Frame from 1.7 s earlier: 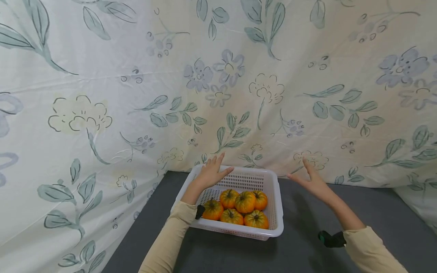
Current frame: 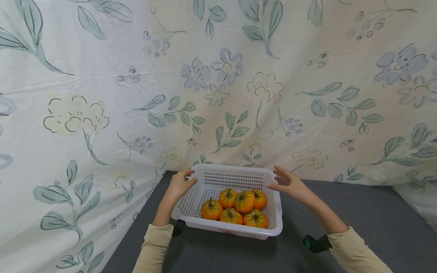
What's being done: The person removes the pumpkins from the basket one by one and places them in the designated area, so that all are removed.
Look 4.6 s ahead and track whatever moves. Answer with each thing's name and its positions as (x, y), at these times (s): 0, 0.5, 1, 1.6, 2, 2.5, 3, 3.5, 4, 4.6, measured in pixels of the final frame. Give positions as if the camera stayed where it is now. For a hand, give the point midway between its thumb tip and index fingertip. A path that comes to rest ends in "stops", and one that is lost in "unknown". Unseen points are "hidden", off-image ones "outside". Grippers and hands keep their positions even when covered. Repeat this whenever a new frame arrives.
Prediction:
left hand: (197, 176) (187, 179) (180, 183) (177, 189) (178, 191) stops
right hand: (274, 175) (267, 178) (259, 181) (253, 184) (249, 188) (247, 192) (247, 194) (245, 196) stops

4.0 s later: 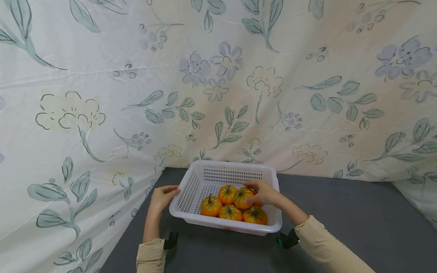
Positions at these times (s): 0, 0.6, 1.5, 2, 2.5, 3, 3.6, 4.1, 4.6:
small orange pumpkin: (244, 198) (244, 198) (245, 197) (248, 194) (251, 189) (257, 182) (264, 177) (271, 174) (278, 173)
right hand: (245, 193) (245, 194) (247, 192) (250, 189) (254, 184) (262, 178) (270, 173) (277, 171) (285, 170)

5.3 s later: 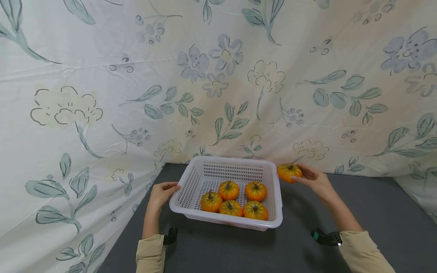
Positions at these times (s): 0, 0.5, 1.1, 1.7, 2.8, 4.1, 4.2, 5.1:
small orange pumpkin: (289, 173) (295, 178) (296, 184) (296, 188) stops
right hand: (298, 170) (303, 175) (303, 182) (303, 186) (304, 188) (305, 181) (304, 179) (294, 169)

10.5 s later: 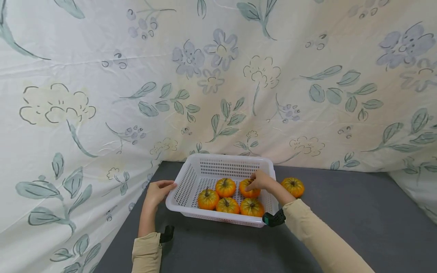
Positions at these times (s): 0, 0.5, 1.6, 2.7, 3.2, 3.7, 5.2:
small orange pumpkin: (249, 189) (248, 189) (246, 190) (243, 183) (243, 178) (244, 175) (259, 166)
right hand: (249, 186) (249, 186) (248, 188) (247, 180) (246, 176) (248, 172) (264, 163)

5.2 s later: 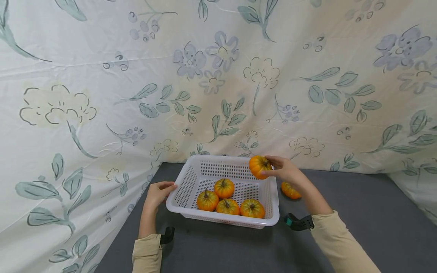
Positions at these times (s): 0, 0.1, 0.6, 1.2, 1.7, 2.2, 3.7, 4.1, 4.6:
small orange pumpkin: (259, 167) (261, 167) (272, 165) (286, 166) (296, 169) (304, 174) (316, 188) stops
right hand: (264, 164) (266, 164) (276, 163) (292, 164) (301, 166) (311, 172) (324, 186) unknown

